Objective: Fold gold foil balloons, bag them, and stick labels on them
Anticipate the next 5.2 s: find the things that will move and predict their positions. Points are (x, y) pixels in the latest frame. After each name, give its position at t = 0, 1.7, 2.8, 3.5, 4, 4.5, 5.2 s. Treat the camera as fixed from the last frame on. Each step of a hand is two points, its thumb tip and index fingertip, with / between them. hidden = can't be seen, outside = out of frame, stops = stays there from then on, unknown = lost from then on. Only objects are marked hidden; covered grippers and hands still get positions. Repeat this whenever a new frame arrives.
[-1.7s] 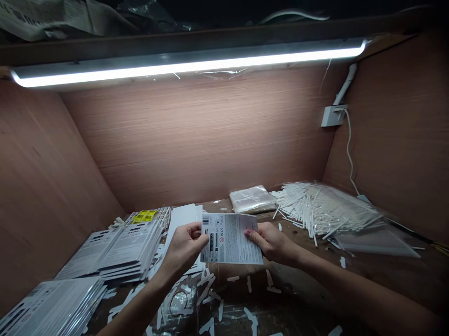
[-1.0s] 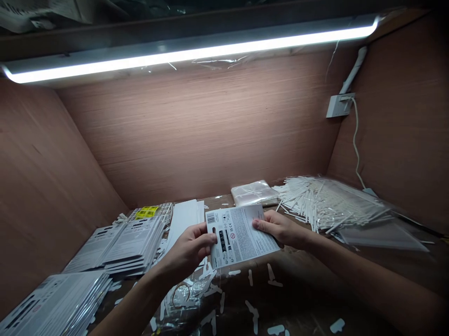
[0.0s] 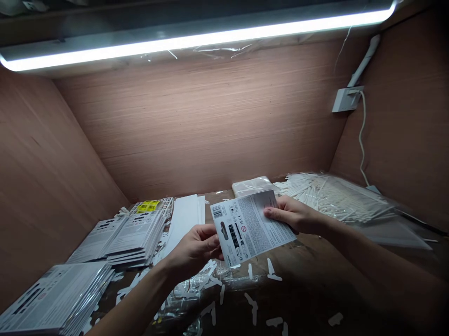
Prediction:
printed white packaging card: (251, 227) (265, 184) (246, 213) (251, 202) (249, 205) (246, 201) (240, 208)
clear plastic bag: hidden hidden (203, 193) (203, 191) (203, 191) (218, 195) (218, 202)
left hand: (222, 236)/(229, 239) (204, 204)/(201, 204) (217, 204)/(217, 201) (222, 205)/(219, 203) (224, 209)/(217, 203) (224, 206)/(220, 202) (218, 203)/(216, 197)
right hand: (264, 210)/(278, 224) (277, 181)/(284, 197) (258, 205)/(266, 220) (262, 197)/(272, 213) (259, 202)/(257, 211) (252, 210)/(252, 212) (247, 218)/(245, 223)

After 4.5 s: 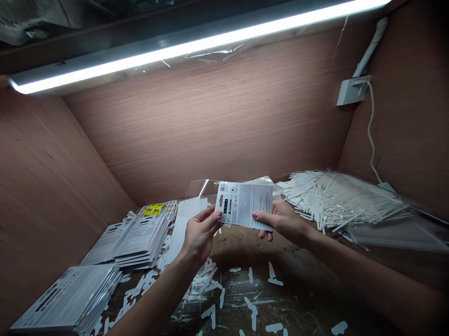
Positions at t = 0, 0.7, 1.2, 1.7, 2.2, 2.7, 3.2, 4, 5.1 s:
printed white packaging card: (244, 205) (237, 212) (233, 211) (222, 210) (218, 209) (216, 209) (218, 212) (213, 208) (224, 218)
clear plastic bag: (216, 200) (216, 207) (217, 206) (216, 210) (218, 210) (218, 209) (219, 213) (215, 209) (226, 222)
white plastic straw: hidden hidden hidden hidden hidden hidden hidden (286, 201) (267, 194)
left hand: (222, 211)/(218, 206) (216, 208)/(214, 202) (221, 211)/(220, 207) (222, 212)/(219, 205) (217, 210)/(219, 206) (219, 211)/(216, 203) (225, 215)/(223, 206) (219, 213)/(218, 207) (224, 215)/(227, 210)
right hand: (249, 215)/(250, 216) (243, 224)/(243, 228) (240, 229)/(244, 231) (238, 219)/(243, 226) (237, 221)/(246, 226) (245, 224)/(245, 201) (245, 231)/(249, 222) (276, 201)/(277, 199) (272, 187)/(271, 184)

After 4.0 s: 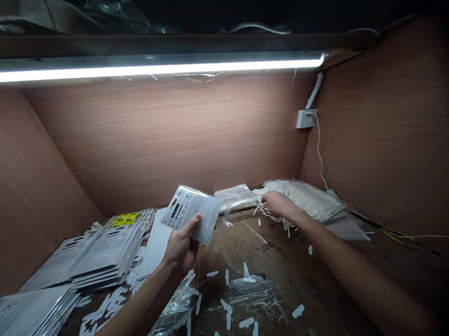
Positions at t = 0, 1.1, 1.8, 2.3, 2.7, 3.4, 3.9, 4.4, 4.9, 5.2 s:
printed white packaging card: (192, 214) (202, 223) (205, 224) (205, 225) (201, 221) (203, 219) (210, 221) (209, 225) (201, 236) (204, 239)
clear plastic bag: (194, 215) (205, 227) (208, 227) (208, 228) (204, 222) (205, 220) (213, 224) (213, 229) (202, 239) (204, 242)
white plastic straw: (258, 206) (239, 197) (243, 194) (244, 198) (241, 191) hidden hidden hidden hidden hidden
left hand: (198, 218)/(197, 212) (202, 220)/(206, 215) (206, 223)/(211, 219) (206, 222)/(209, 218) (203, 225)/(204, 220) (207, 224)/(209, 218) (211, 223)/(213, 217) (214, 227)/(214, 222) (205, 244)/(186, 244) (210, 260)/(201, 258)
right hand: (250, 206)/(251, 204) (243, 191)/(243, 189) (247, 186)/(248, 184) (250, 188)/(250, 185) (252, 184)/(253, 181) (243, 202)/(232, 191) (265, 224)/(253, 214) (239, 225)/(236, 224) (241, 236)/(240, 244) (233, 241)/(227, 245)

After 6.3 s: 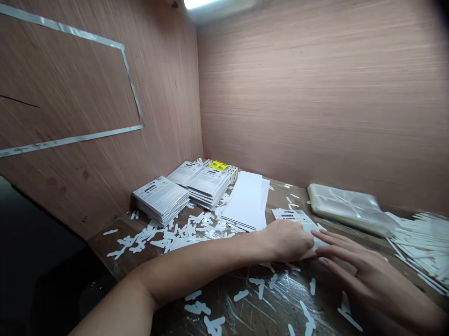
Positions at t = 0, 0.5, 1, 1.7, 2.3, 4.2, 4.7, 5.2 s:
printed white packaging card: (300, 227) (300, 227) (304, 229) (306, 232) (305, 230) (305, 230) (308, 236) (304, 229)
clear plastic bag: (301, 229) (301, 230) (304, 231) (307, 234) (306, 232) (306, 233) (309, 239) (304, 232)
left hand: (317, 254)/(305, 251) (296, 253)/(300, 256) (299, 251)/(303, 255) (299, 254)/(301, 253) (301, 252)/(303, 255) (300, 254)/(304, 256) (312, 271)/(301, 259) (302, 251)/(300, 255)
right hand: (323, 264)/(310, 253) (312, 263)/(305, 268) (324, 264)/(315, 266) (321, 274)/(310, 276) (316, 263)/(310, 268) (352, 264)/(349, 262) (366, 259)/(338, 234) unknown

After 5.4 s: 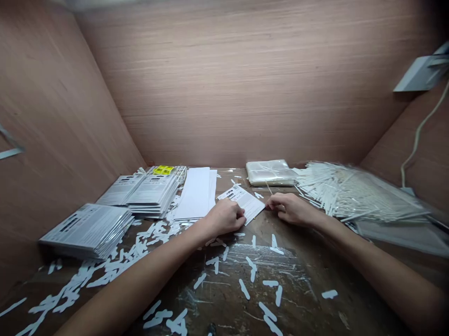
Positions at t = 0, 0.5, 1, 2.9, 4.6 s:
printed white packaging card: (242, 203) (243, 200) (246, 202) (232, 201) hidden
clear plastic bag: (243, 204) (244, 201) (246, 202) (232, 201) hidden
left hand: (243, 219)/(243, 224) (248, 215)/(243, 223) (258, 225)/(249, 227) (240, 213)/(227, 193) unknown
right hand: (282, 213)/(273, 212) (276, 209)/(271, 211) (271, 208)/(270, 210) (305, 175)/(298, 167) (230, 199)/(229, 194)

